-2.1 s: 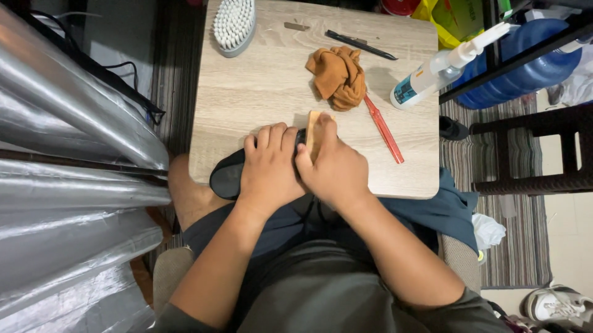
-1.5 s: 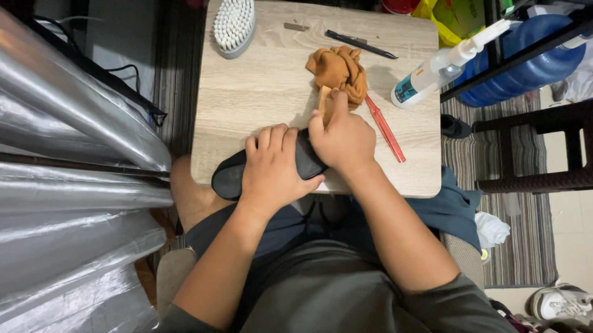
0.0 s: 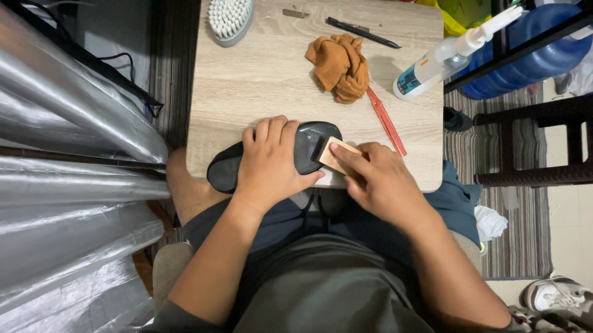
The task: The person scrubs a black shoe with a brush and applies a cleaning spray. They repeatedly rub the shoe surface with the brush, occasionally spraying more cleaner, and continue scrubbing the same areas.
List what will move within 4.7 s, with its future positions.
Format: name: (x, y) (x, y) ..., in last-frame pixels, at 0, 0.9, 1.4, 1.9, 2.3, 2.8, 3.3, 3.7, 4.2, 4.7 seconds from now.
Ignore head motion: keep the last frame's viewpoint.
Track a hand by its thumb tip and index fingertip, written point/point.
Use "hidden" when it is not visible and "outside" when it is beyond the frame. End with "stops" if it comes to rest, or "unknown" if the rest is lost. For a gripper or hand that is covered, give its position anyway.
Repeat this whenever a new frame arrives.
wooden scrub brush: (344, 158) (330, 140) (317, 142) (310, 139) (321, 140) (316, 139) (320, 140) (335, 140) (310, 139) (326, 143)
left hand: (319, 174)/(295, 123) (318, 174)/(296, 122) (316, 173)/(294, 119) (306, 164)/(274, 102) (316, 175)/(283, 104) (313, 168)/(278, 102) (315, 173)/(281, 103) (320, 178)/(284, 105) (310, 167)/(284, 105) (319, 174)/(291, 108)
right hand: (347, 181)/(335, 150) (335, 156)/(317, 140) (320, 157)/(305, 139) (297, 157)/(296, 136) (312, 154)/(309, 137) (306, 154)/(302, 137) (312, 157)/(309, 139) (325, 156)/(324, 138) (302, 156)/(299, 139) (319, 161)/(316, 142)

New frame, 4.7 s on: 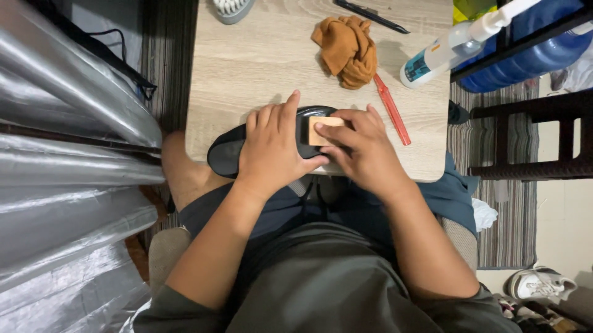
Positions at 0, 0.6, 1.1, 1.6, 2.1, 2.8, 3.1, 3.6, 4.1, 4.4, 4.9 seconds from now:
wooden scrub brush: (331, 131) (323, 128) (349, 133) (326, 127) (346, 155) (344, 148) (380, 147) (410, 162) (370, 149) (323, 141) (350, 136)
left hand: (322, 163)/(295, 93) (319, 163)/(295, 90) (326, 164)/(294, 88) (320, 163)/(294, 91) (319, 163)/(296, 91) (319, 169)/(298, 94) (325, 172)/(298, 94) (318, 176)/(299, 94) (318, 175)/(300, 92) (321, 182)/(295, 86) (322, 184)/(293, 87)
right hand: (323, 150)/(320, 130) (313, 145)/(312, 126) (336, 150)/(337, 131) (316, 143)/(313, 123) (332, 172)/(336, 148) (332, 164)/(334, 145) (374, 158)/(382, 133) (441, 143)/(397, 144) (362, 166)/(377, 128) (320, 151)/(309, 138) (347, 143)/(337, 139)

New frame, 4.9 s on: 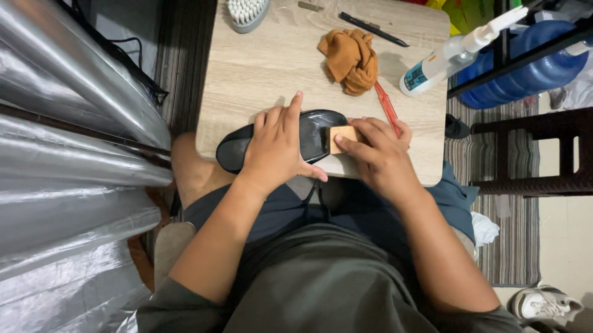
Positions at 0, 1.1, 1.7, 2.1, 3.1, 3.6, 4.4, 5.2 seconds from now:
wooden scrub brush: (350, 141) (327, 157) (327, 147) (381, 128) (370, 133) stops
spray bottle with blue label: (448, 61) (448, 61) (448, 61) (448, 61) (448, 61) (474, 82) (369, 205) (367, 215)
left hand: (323, 187)/(297, 93) (311, 150)/(303, 98) (311, 155)/(301, 98) (324, 163)/(306, 109) (327, 171)/(303, 108) (320, 166)/(308, 110) (322, 169)/(298, 110) (324, 169)/(301, 108)
right hand: (348, 147)/(338, 144) (331, 163)/(316, 164) (335, 157)/(316, 153) (379, 143)/(377, 121) (461, 71)/(508, 55) (451, 69)/(501, 23) (362, 178)/(351, 159) (399, 180)/(375, 178)

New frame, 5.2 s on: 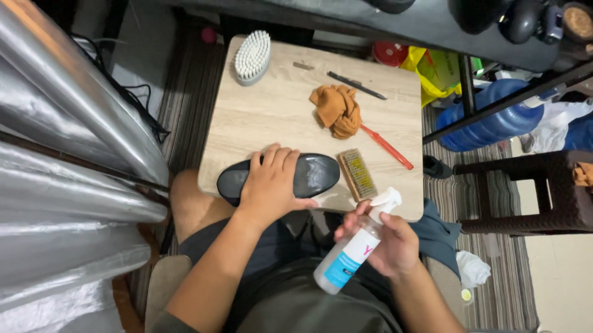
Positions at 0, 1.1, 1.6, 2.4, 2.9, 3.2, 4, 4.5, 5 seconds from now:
black shoe: (278, 178) (281, 175) (282, 175) (281, 176) (280, 177) (279, 176) (279, 177) (280, 177) (288, 193)
wooden scrub brush: (357, 175) (357, 175) (357, 175) (357, 175) (357, 175) (357, 175) (378, 180) (342, 190) (339, 188)
spray bottle with blue label: (355, 248) (353, 245) (349, 241) (379, 208) (431, 108) (423, 109) stops
right hand: (382, 216)/(360, 214) (346, 222)/(331, 194) (336, 208)/(330, 198) (369, 184)/(375, 163) (436, 91)/(446, 85) (423, 100)/(435, 85) (370, 190)/(410, 158) (334, 191)/(347, 172) (331, 196)/(347, 169)

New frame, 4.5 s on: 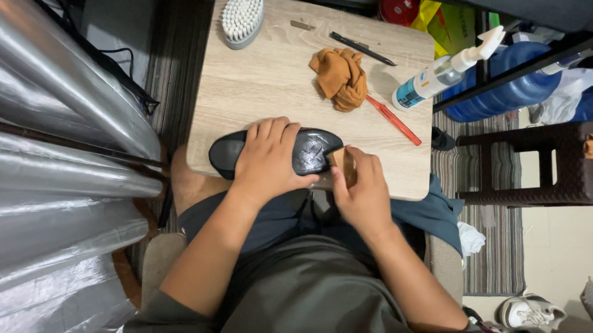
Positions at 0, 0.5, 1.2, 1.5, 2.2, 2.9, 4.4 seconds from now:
black shoe: (275, 153) (284, 169) (285, 170) (285, 169) (284, 170) (256, 174) (263, 171)
wooden scrub brush: (343, 166) (339, 164) (330, 119) (334, 164) (323, 113) (279, 117) (299, 150)
left hand: (314, 179)/(297, 126) (322, 186)/(292, 131) (319, 184)/(290, 133) (322, 183)/(290, 132) (322, 176)/(287, 132) (291, 177)/(248, 135) (296, 174)/(252, 133)
right hand: (334, 168)/(348, 147) (330, 173)/(348, 144) (321, 124)/(333, 101) (327, 172)/(341, 148) (316, 120)/(327, 94) (274, 127)/(280, 99) (295, 164)/(303, 133)

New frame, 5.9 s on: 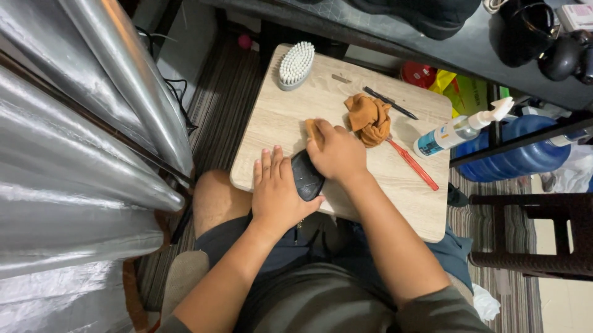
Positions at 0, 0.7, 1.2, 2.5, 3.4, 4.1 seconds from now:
wooden scrub brush: (315, 136) (321, 163) (319, 152) (324, 184) (326, 180) (314, 144)
right hand: (309, 142)/(316, 123) (317, 172)/(324, 148) (314, 161)/(323, 138) (320, 196)/(330, 167) (320, 194)/(328, 163) (306, 155)/(315, 129)

